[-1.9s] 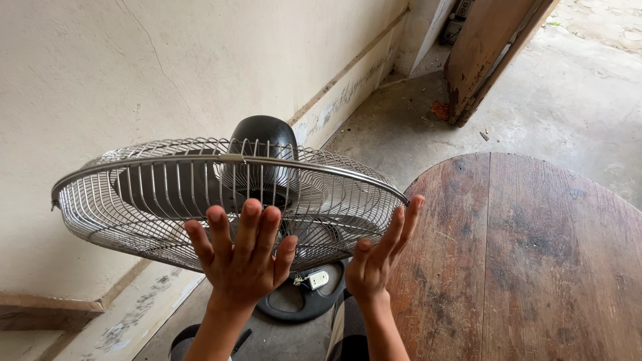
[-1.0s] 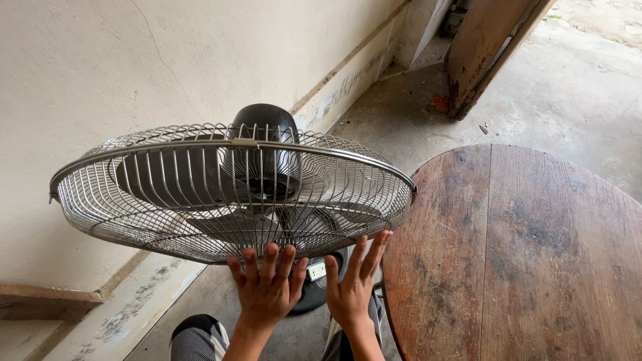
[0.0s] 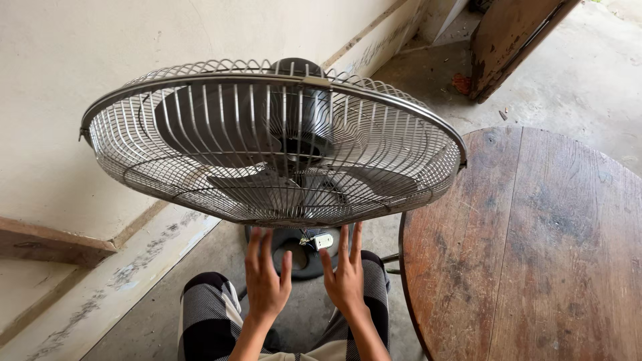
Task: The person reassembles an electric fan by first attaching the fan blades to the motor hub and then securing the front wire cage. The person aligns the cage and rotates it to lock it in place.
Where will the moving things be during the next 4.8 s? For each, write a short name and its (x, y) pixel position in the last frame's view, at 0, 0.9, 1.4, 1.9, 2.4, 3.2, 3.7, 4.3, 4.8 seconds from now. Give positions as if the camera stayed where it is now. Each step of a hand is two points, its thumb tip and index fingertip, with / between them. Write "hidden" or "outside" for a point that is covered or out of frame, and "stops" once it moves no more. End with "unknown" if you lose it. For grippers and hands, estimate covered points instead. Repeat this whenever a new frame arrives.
black pedestal fan with wire cage: (291, 155) (306, 149) (304, 148) (269, 150) (272, 152) (274, 162) (280, 152) (288, 151) (285, 142)
left hand: (289, 254)/(267, 231) (252, 242)/(243, 224) (253, 251)/(245, 229) (209, 224)/(202, 211) (237, 133)/(202, 64) (217, 179)/(186, 114) (212, 187)/(172, 153) (224, 195)/(188, 173) (290, 204)/(281, 169)
right hand: (324, 251)/(346, 225) (340, 232)/(344, 217) (313, 238)/(317, 216) (327, 239)/(337, 214) (304, 147)/(319, 90) (317, 184)/(326, 142) (321, 186)/(332, 156) (317, 206)/(327, 180) (340, 202)/(372, 165)

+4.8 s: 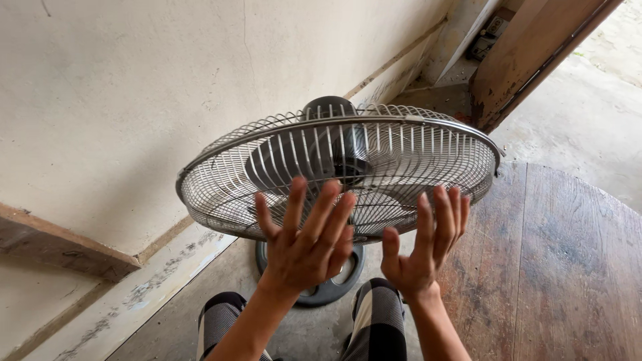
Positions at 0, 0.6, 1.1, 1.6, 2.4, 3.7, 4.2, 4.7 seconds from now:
black pedestal fan with wire cage: (339, 172) (333, 178) (335, 181) (333, 182) (338, 179) (362, 191) (377, 181) (388, 174)
left hand: (348, 226)/(350, 195) (410, 170)/(402, 119) (398, 183)/(395, 129) (372, 199)/(379, 158) (272, 213)/(210, 147) (314, 290)/(288, 243) (334, 290)/(330, 253) (366, 295)/(359, 256)
right hand: (390, 226)/(422, 195) (457, 178)/(466, 131) (451, 195)/(475, 144) (442, 209)/(471, 169) (460, 200)/(489, 174) (367, 268)/(414, 223) (374, 292)/(419, 251) (387, 298)/(426, 266)

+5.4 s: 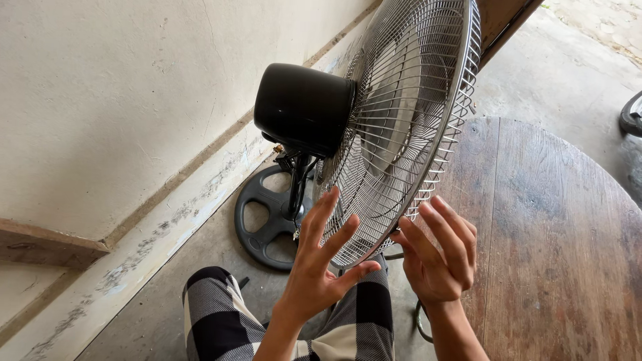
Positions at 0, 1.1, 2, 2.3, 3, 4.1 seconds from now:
left hand: (379, 273)/(358, 218) (386, 256)/(358, 196) (391, 242)/(380, 197) (392, 244)/(377, 196) (394, 247)/(379, 197) (382, 248)/(368, 203)
right hand: (394, 234)/(404, 223) (396, 229)/(430, 193) (405, 233)/(422, 205) (404, 242)/(423, 215) (389, 242)/(403, 229) (394, 244)/(406, 224)

